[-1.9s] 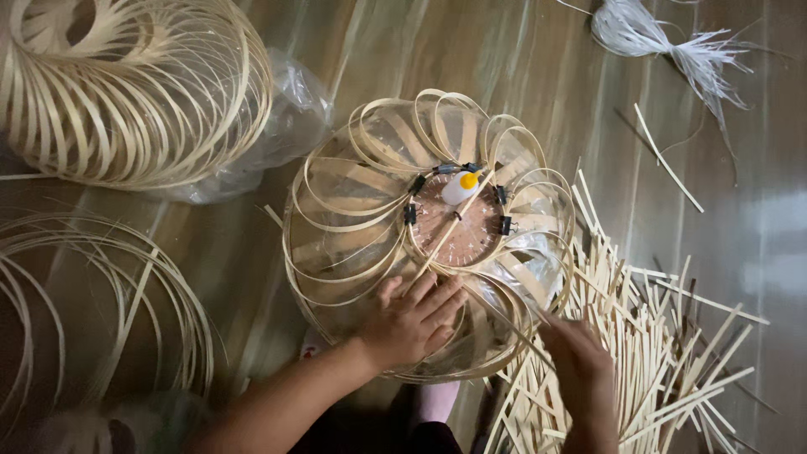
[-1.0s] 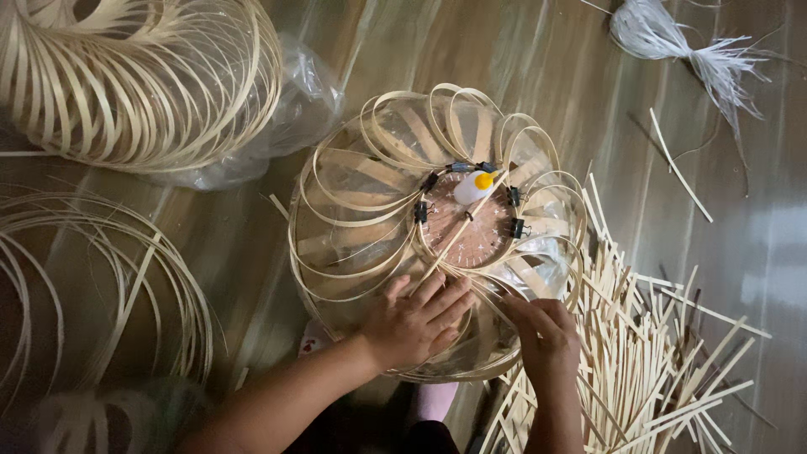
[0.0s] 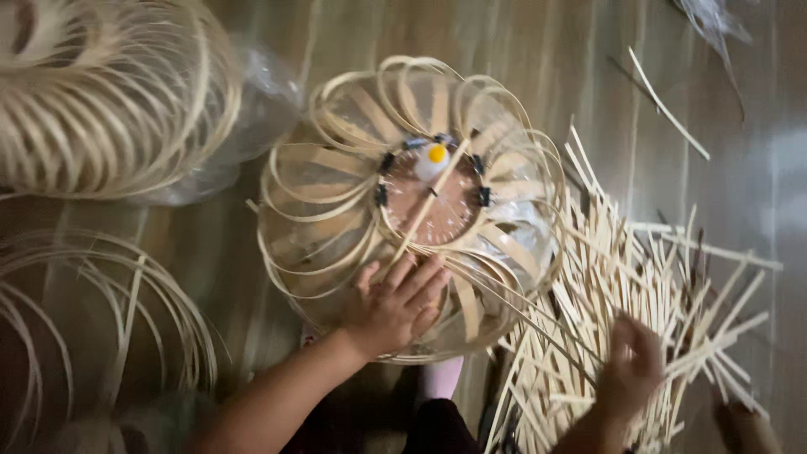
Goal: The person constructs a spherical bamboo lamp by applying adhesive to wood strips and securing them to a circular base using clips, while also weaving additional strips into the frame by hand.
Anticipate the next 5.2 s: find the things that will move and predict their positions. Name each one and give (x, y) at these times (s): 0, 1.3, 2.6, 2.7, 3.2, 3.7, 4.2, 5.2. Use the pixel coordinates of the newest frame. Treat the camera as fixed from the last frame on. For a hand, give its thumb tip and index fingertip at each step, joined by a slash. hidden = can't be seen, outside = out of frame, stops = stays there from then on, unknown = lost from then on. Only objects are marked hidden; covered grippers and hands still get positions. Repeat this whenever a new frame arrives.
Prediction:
thin bamboo strip: hidden hidden (669, 306) (673, 310) (705, 340) (615, 335) (567, 325) (520, 319)
left hand: (435, 302)/(446, 269) (429, 301)/(441, 269) (425, 300)/(436, 269) (427, 298)/(436, 267) (432, 299)/(441, 265) (431, 299)/(442, 267) (432, 305)/(441, 272) (453, 323)/(446, 265)
right hand: (615, 323)/(618, 319) (648, 381)/(647, 378) (605, 357)/(613, 339) (603, 361)/(613, 345) (627, 374)/(637, 375) (570, 305)/(564, 292) (537, 301)/(533, 289) (457, 244)/(471, 216)

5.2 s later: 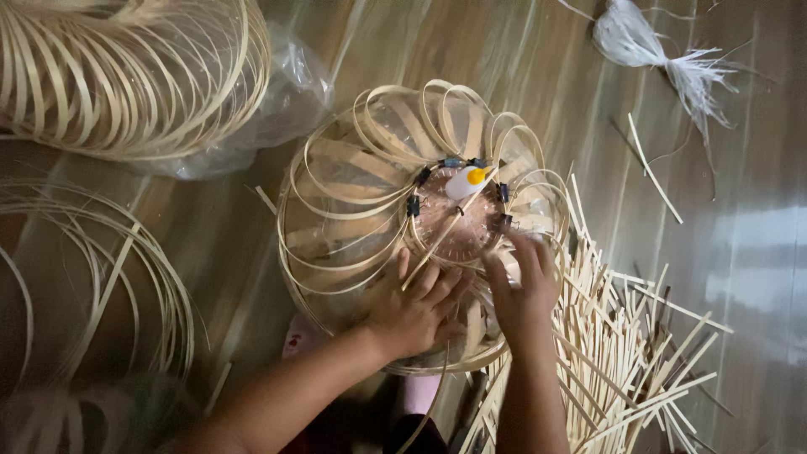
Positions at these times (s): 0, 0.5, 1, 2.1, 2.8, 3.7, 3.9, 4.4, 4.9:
white glue bottle with yellow cap: (465, 183) (527, 199) (496, 306) (487, 310) (492, 304) (516, 265) (478, 214) (446, 186) (444, 189)
right hand: (486, 257)/(504, 232) (510, 191)/(524, 180) (483, 319)/(505, 292) (475, 313)/(502, 293) (481, 306)/(506, 290) (505, 281)/(522, 259) (464, 228)/(482, 214) (439, 200)/(461, 177) (450, 215)/(476, 180)

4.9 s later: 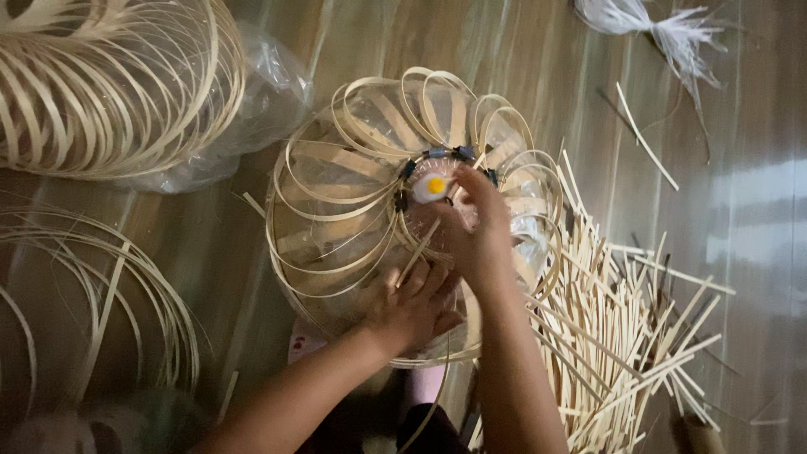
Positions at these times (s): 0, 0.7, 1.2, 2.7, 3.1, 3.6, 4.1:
black binder clip: (494, 211) (494, 211) (494, 211) (520, 208) (438, 251) stops
right hand: (439, 212)/(462, 176) (498, 280)/(490, 268) (497, 278)/(492, 270) (521, 208)/(520, 216) (445, 258)/(449, 246) (448, 252)/(445, 235) (448, 252)/(445, 236)

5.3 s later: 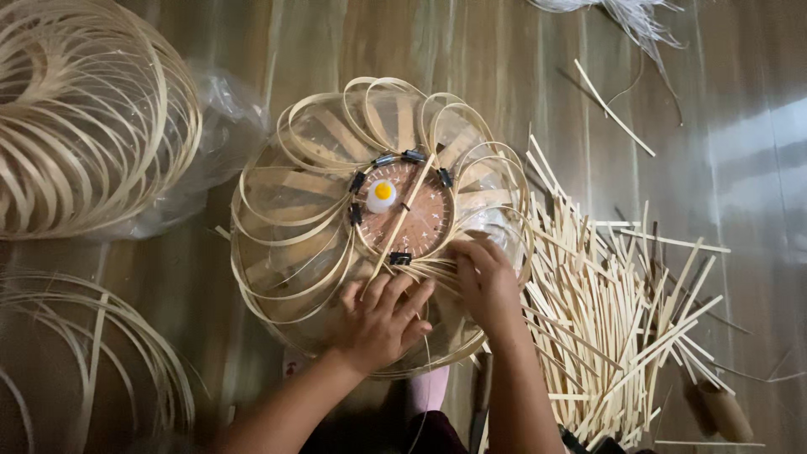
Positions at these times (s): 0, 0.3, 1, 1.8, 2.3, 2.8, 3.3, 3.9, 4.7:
round bamboo lamp frame on mold: (382, 227) (387, 231) (392, 224) (394, 206) (397, 201) (401, 201) (392, 203) (387, 201) (387, 199)
left hand: (430, 322)/(430, 280) (412, 344)/(422, 312) (411, 365)/(422, 334) (313, 366)/(328, 346) (316, 361)/(334, 338) (317, 361)/(330, 337) (317, 366)/(333, 342) (348, 376)/(370, 350) (349, 370)/(374, 345)
right hand: (461, 257)/(454, 246) (446, 367)/(448, 348) (447, 426)/(452, 393) (363, 368)/(364, 365) (364, 361)/(360, 353) (364, 362)/(356, 347) (474, 306)/(488, 299) (451, 360)/(453, 356) (420, 351)/(423, 347)

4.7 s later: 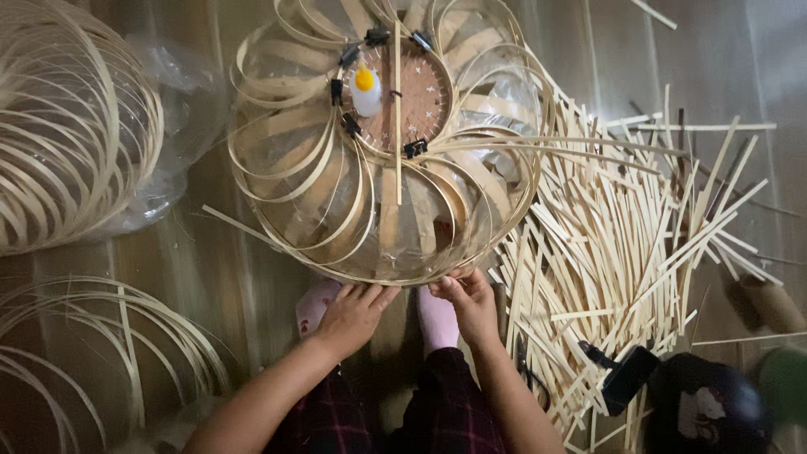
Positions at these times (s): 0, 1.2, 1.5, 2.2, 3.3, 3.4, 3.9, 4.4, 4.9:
thin bamboo strip: (555, 141) (555, 141) (555, 141) (555, 141) (555, 141) (555, 141) (533, 149) (524, 180) (526, 179)
left hand: (377, 308)/(398, 279) (362, 311)/(379, 280) (363, 316)/(382, 283) (410, 318)/(430, 284) (409, 307)/(434, 279) stops
right hand: (447, 278)/(451, 275) (424, 285)/(429, 275) (547, 238)/(560, 229) (483, 275)/(486, 273) (465, 271)/(464, 269) (475, 269)/(475, 264) (583, 219)/(584, 228) (492, 264)/(494, 259) (490, 260)/(492, 251)

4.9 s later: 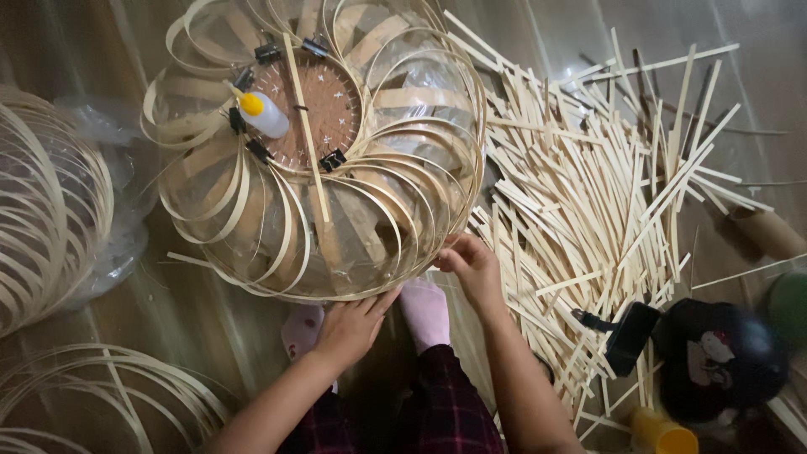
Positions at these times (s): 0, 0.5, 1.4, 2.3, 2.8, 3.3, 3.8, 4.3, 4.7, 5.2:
white glue bottle with yellow cap: (262, 115) (262, 115) (262, 115) (262, 115) (262, 115) (251, 126) (398, 206) (371, 210) (372, 211) (384, 160)
round bamboo lamp frame on mold: (318, 136) (341, 151) (306, 174) (293, 168) (305, 180) stops
left hand: (381, 318)/(397, 282) (331, 321)/(331, 307) (334, 292)/(311, 253) (380, 250)/(355, 200) (386, 252)/(355, 202) (389, 258)/(358, 206) (384, 251)/(353, 202) (382, 253)/(356, 209) (380, 251)/(351, 208) (381, 250)/(350, 201)
right hand: (443, 250)/(445, 240) (502, 202)/(493, 201) (495, 249)/(490, 247) (501, 239)/(505, 230) (483, 163)/(484, 148) (249, 138)/(252, 97) (388, 223)/(389, 178) (360, 222)/(356, 179) (360, 224)/(356, 180) (375, 187)/(380, 144)

